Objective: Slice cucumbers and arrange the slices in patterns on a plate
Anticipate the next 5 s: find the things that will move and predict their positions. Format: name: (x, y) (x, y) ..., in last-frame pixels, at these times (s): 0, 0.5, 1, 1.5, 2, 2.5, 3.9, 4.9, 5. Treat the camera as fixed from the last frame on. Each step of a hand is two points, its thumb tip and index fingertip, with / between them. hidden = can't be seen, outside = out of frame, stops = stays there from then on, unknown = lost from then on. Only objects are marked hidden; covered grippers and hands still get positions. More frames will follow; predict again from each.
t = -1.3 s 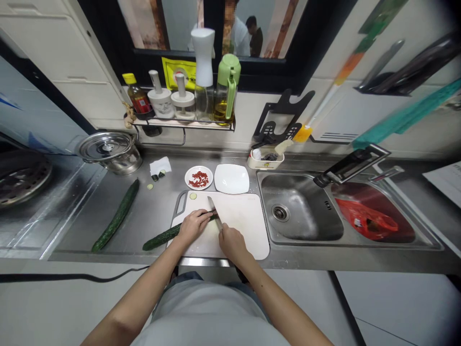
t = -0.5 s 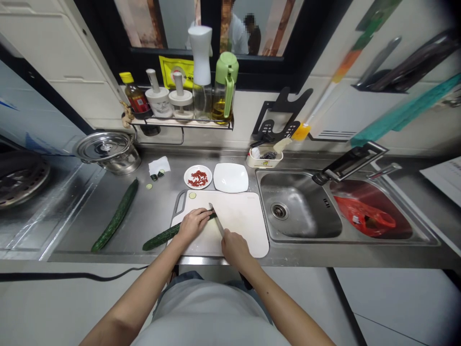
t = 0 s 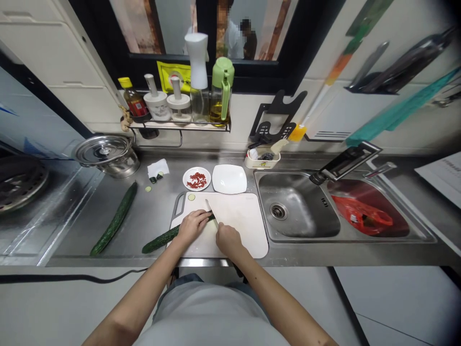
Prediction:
right hand: (222, 231)/(219, 230) (226, 240)/(224, 240) (224, 235)/(221, 235) (223, 236)/(221, 236) (223, 236)/(220, 235) (221, 231)/(218, 230) stops

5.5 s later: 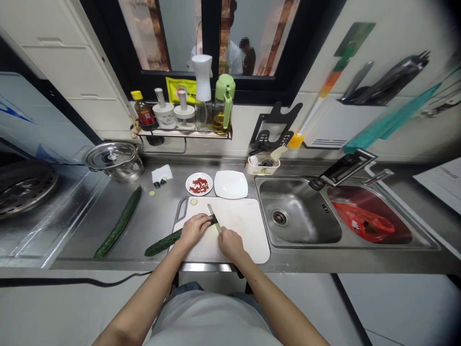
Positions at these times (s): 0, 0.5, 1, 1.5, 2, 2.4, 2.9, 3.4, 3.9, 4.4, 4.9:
black-handled kitchen knife: (218, 226) (222, 222) (228, 227) (230, 229) (237, 228) (238, 228) (239, 228) (238, 226) (227, 223) (219, 223) (218, 222)
thin round cucumber slice: hidden (216, 213) (215, 215) (214, 219) (197, 208) (197, 203) stops
left hand: (210, 222)/(213, 218) (209, 222)/(210, 217) (207, 213)/(207, 207) (213, 217)/(213, 215) (194, 208)/(194, 207) (195, 203)/(194, 200) (195, 202)/(196, 201) (192, 201)/(192, 200) (209, 227)/(211, 220) stops
right hand: (224, 234)/(222, 234) (231, 232)/(228, 229) (236, 233)/(233, 222) (240, 235)/(234, 223) (248, 239)/(245, 227) (248, 240)/(246, 227) (249, 238)/(247, 226) (248, 237)/(246, 227) (231, 231)/(231, 234) (225, 231)/(225, 232) (224, 232)/(223, 233)

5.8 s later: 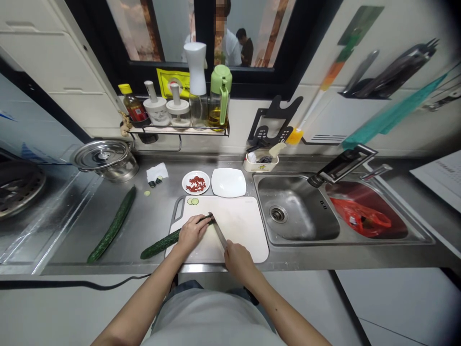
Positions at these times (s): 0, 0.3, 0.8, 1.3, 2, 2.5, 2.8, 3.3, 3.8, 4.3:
right hand: (230, 249)/(227, 248) (227, 245)/(225, 245) (228, 248)/(225, 248) (227, 245)/(224, 245) (227, 248)/(224, 247) (223, 241)/(221, 241) (227, 248)/(224, 247) (224, 244)/(222, 243) stops

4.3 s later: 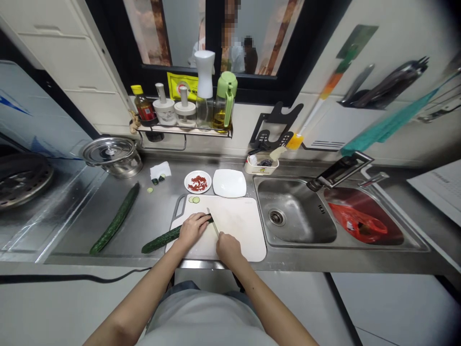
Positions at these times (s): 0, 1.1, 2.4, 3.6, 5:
black-handled kitchen knife: (216, 229) (214, 224) (217, 228) (231, 225) (240, 229)
thin round cucumber slice: hidden hidden hidden (211, 214) (200, 199)
left hand: (207, 222)/(211, 217) (207, 222)/(211, 217) (207, 222)/(211, 217) (211, 215)/(210, 208) (198, 200)/(198, 197)
right hand: (223, 239)/(220, 239) (220, 233)/(217, 233) (223, 238)/(221, 238) (242, 232)/(237, 220) (252, 240)/(250, 228)

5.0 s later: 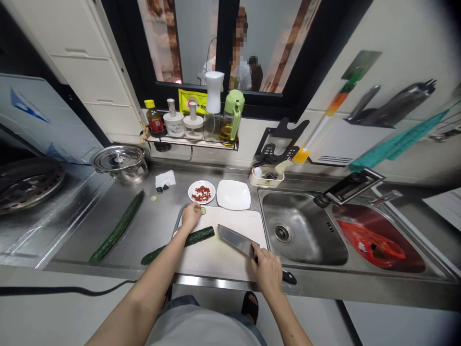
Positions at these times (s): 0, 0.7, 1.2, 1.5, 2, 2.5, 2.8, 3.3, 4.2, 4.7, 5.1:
black-handled kitchen knife: (243, 244) (243, 244) (244, 243) (244, 237) (239, 230) (224, 235) (221, 235) (219, 236) (221, 243) (221, 246) (221, 249)
left hand: (201, 211)/(201, 208) (201, 211)/(201, 210) (198, 209)/(199, 206) (188, 211)/(189, 207) (196, 226)/(198, 224) (208, 238)/(210, 229) stops
right hand: (255, 257)/(253, 244) (254, 256)/(252, 244) (256, 256)/(253, 243) (255, 251)/(254, 241) (245, 241)/(243, 237) (228, 244)/(227, 244) (226, 246)/(225, 244) (225, 247)/(224, 247) (229, 257)/(226, 256) (230, 260)/(226, 259) (230, 263)/(226, 262)

